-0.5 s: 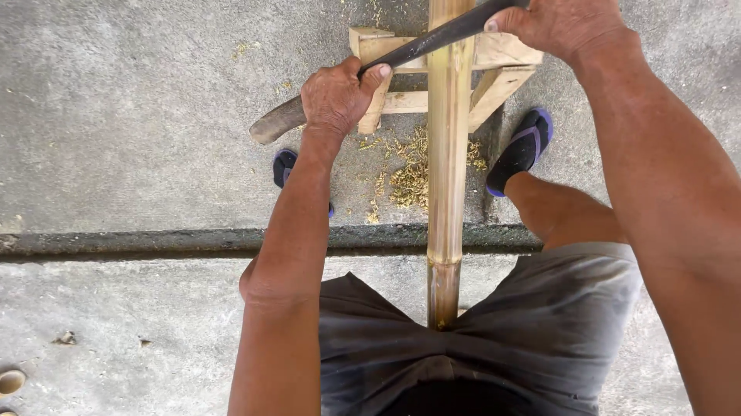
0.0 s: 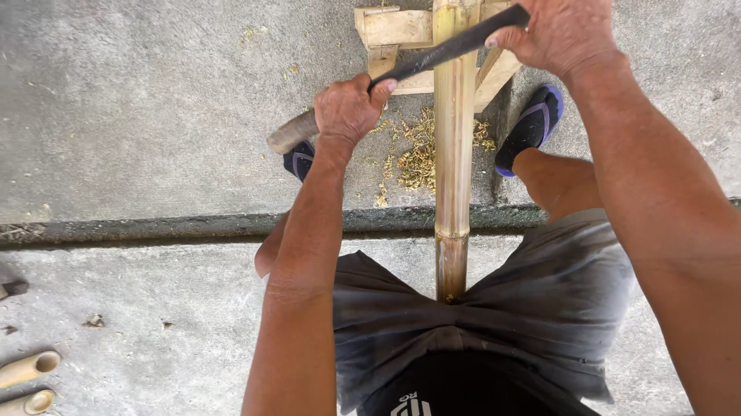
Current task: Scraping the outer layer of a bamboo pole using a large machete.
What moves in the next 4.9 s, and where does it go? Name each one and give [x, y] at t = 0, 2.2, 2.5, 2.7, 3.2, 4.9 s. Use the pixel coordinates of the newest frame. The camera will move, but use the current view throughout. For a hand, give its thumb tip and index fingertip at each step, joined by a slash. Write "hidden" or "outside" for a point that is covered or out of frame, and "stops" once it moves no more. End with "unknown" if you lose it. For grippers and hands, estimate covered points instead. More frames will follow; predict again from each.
large machete with wooden handle: [399, 73] [395, 40] [406, 80] [407, 117] [418, 202] [377, 20]
left hand: [395, 83]/[368, 100] [411, 46]/[376, 57] [408, 86]/[374, 98] [409, 123]/[378, 135] [423, 210]/[394, 213] [392, 25]/[360, 29]

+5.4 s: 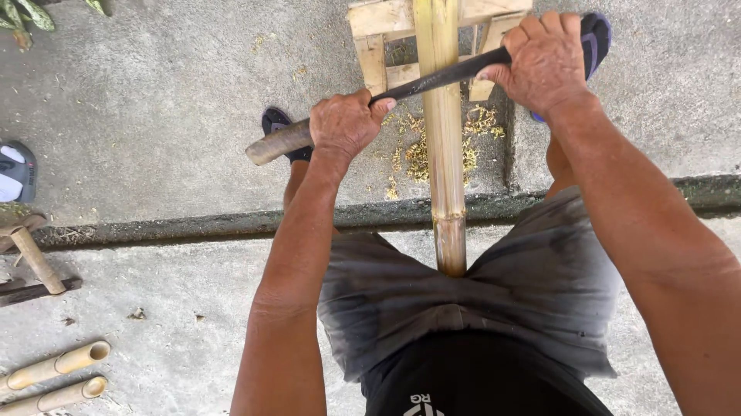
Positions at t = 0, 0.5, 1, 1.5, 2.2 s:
large machete with wooden handle: [391, 95] [409, 187] [404, 179] [381, 55] [391, 71]
left hand: [394, 100]/[365, 112] [409, 195]/[385, 202] [405, 187]/[378, 196] [395, 55]/[367, 74] [395, 75]/[371, 90]
right hand: [480, 74]/[518, 48] [484, 175]/[514, 157] [485, 168]/[512, 149] [485, 27]/[508, 22] [477, 44]/[504, 8]

